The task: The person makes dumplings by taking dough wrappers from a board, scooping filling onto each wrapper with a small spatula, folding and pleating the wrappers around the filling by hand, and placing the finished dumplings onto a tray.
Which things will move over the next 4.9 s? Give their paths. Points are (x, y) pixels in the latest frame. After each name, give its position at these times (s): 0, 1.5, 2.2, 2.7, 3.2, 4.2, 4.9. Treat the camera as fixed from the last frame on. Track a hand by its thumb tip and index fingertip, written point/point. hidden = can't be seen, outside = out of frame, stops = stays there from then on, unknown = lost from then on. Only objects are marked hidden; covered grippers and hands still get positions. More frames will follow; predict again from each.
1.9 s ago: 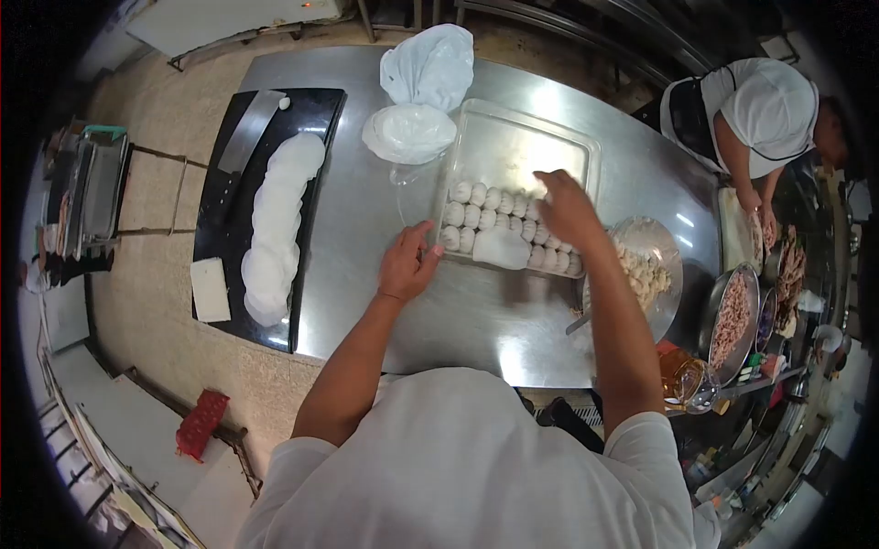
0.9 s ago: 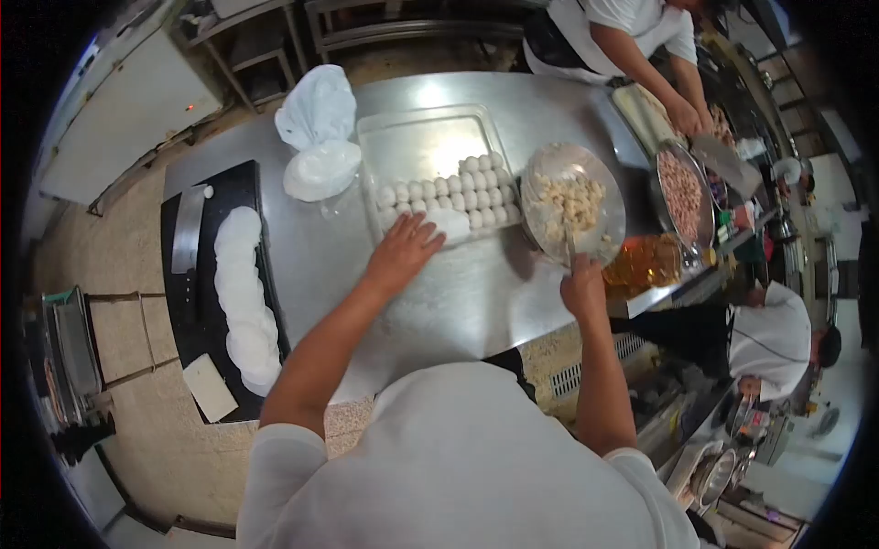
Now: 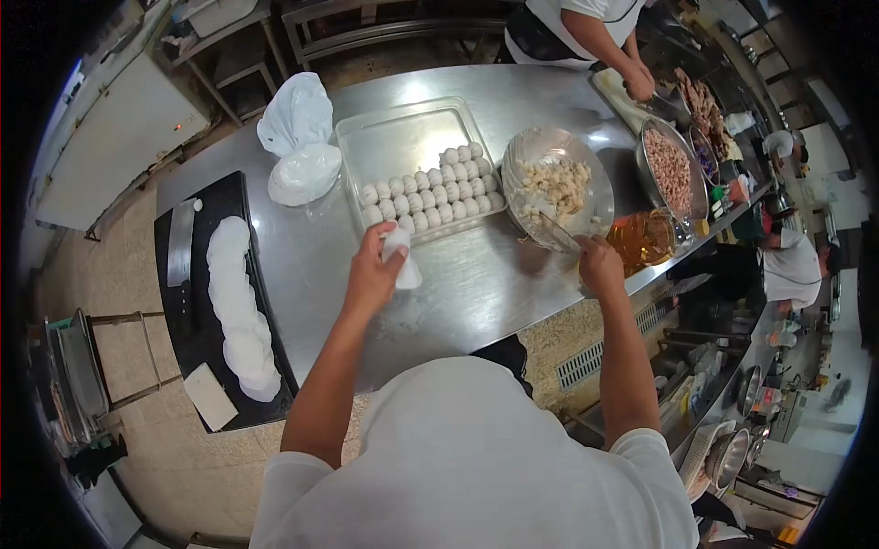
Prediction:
white dough wrapper / dumpling: (401, 258) (434, 272) (448, 255) (450, 265) (445, 275) (506, 248) (498, 236)
left hand: (402, 241)/(397, 230) (448, 267)/(450, 256) (420, 234)/(450, 227) (428, 251)/(456, 239) (412, 248)/(445, 238) (490, 256)/(516, 226) (489, 201)/(502, 211)
right hand: (591, 248)/(581, 238) (588, 262)/(581, 251) (519, 258)/(524, 245) (466, 270)/(471, 258) (465, 311)/(456, 294) (602, 259)/(597, 251) (576, 265)/(572, 254)

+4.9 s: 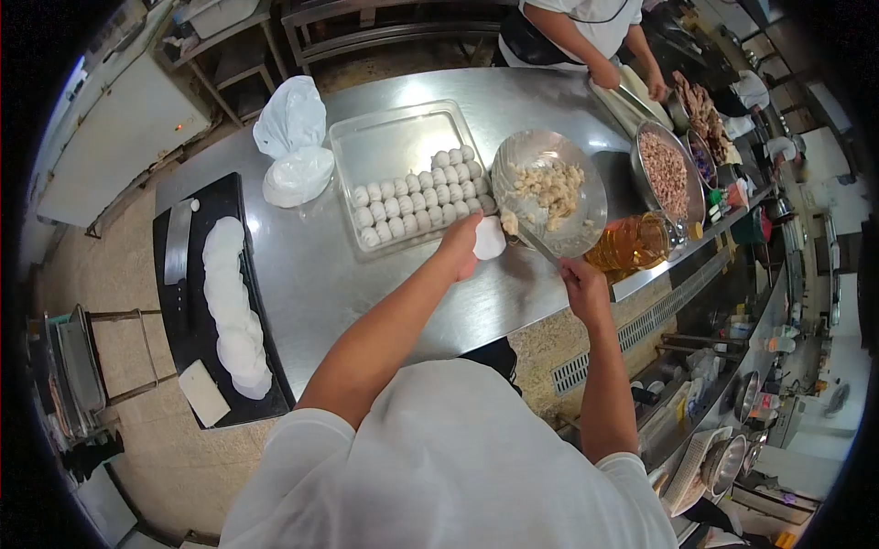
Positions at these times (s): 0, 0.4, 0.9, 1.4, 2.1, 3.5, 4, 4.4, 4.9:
small metal spatula: (534, 242) (520, 264) (513, 262) (549, 246) (542, 239) stops
white dough wrapper / dumpling: (488, 239) (476, 249) (473, 245) (443, 264) (430, 276) (415, 340) (417, 347) (420, 348) (443, 351)
left hand: (479, 204)/(492, 214) (458, 214)/(483, 223) (452, 210)/(479, 214) (414, 236)/(443, 230) (358, 254)/(430, 231) (458, 370)/(437, 309) (452, 363)/(434, 326) (440, 356)/(437, 329) (461, 366)/(454, 335)
right hand: (565, 268)/(561, 257) (563, 289)/(557, 276) (557, 293)/(550, 279) (566, 274)/(565, 262) (467, 305)/(471, 298) (463, 348)/(468, 334) (461, 353)/(464, 339) (462, 353)/(460, 341) (464, 347)/(468, 334)

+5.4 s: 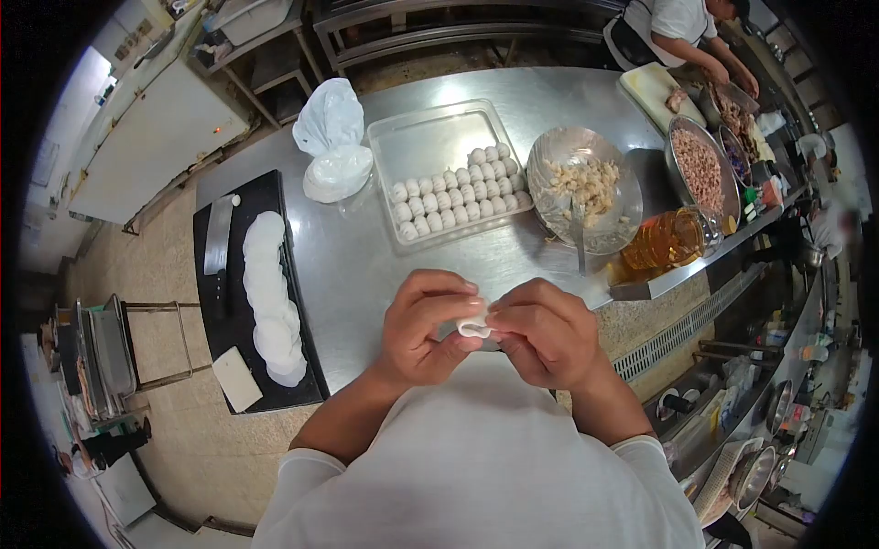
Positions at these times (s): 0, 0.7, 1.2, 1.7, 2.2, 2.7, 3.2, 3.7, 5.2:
white dough wrapper / dumpling: (475, 325) (487, 320) (501, 295) (471, 276) (462, 236) (462, 164) (459, 174) stops
round white dough wrapper: hidden hidden hidden hidden hidden hidden hidden (244, 335) (279, 331)
left hand: (482, 334)/(478, 301) (489, 326)/(483, 302) (491, 305)/(483, 253) (449, 284)/(453, 229) (433, 239)/(428, 202) (394, 225)/(383, 203) (368, 236)/(361, 221) (286, 256)/(307, 221) (270, 319)/(248, 316)
right hand: (495, 326)/(497, 312) (499, 322)/(504, 309) (514, 303)/(517, 294) (470, 300)/(464, 252) (465, 242)/(456, 220) (468, 164)/(460, 155) (455, 177)/(441, 152) (406, 300)/(390, 269) (448, 313)/(449, 309)

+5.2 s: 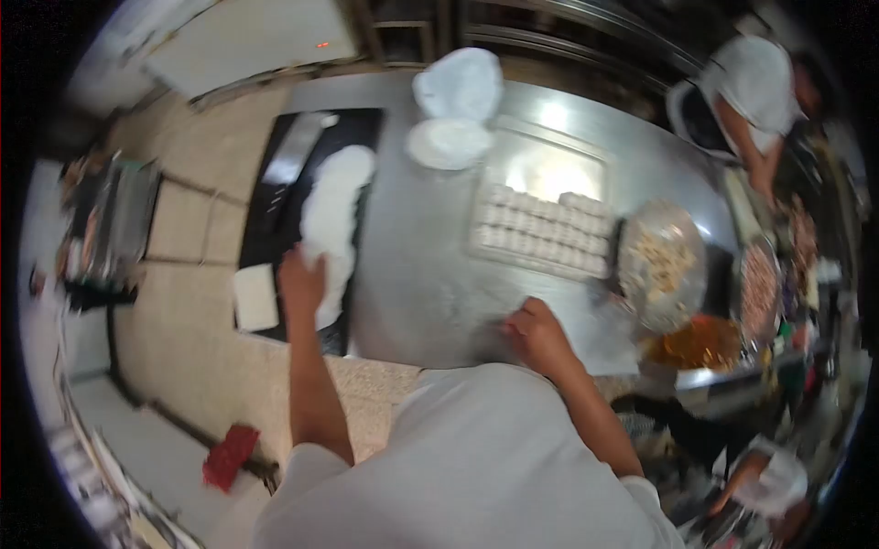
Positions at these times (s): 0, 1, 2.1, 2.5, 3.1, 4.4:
round white dough wrapper: (321, 268) (345, 286) (508, 313) (510, 323) (558, 271) (535, 302)
round white dough wrapper: hidden (350, 284) (513, 310) (516, 320) (606, 293) (523, 235)
left hand: (320, 253)/(296, 240) (333, 279)/(332, 281) (505, 306)/(513, 294) (506, 317)/(517, 308) (528, 243)/(535, 234) (523, 269)/(549, 278)
right hand: (508, 327)/(511, 323) (528, 310)/(531, 314) (531, 309)/(542, 306) (508, 324)/(528, 332) (631, 296)/(643, 288) (674, 323)/(671, 314)

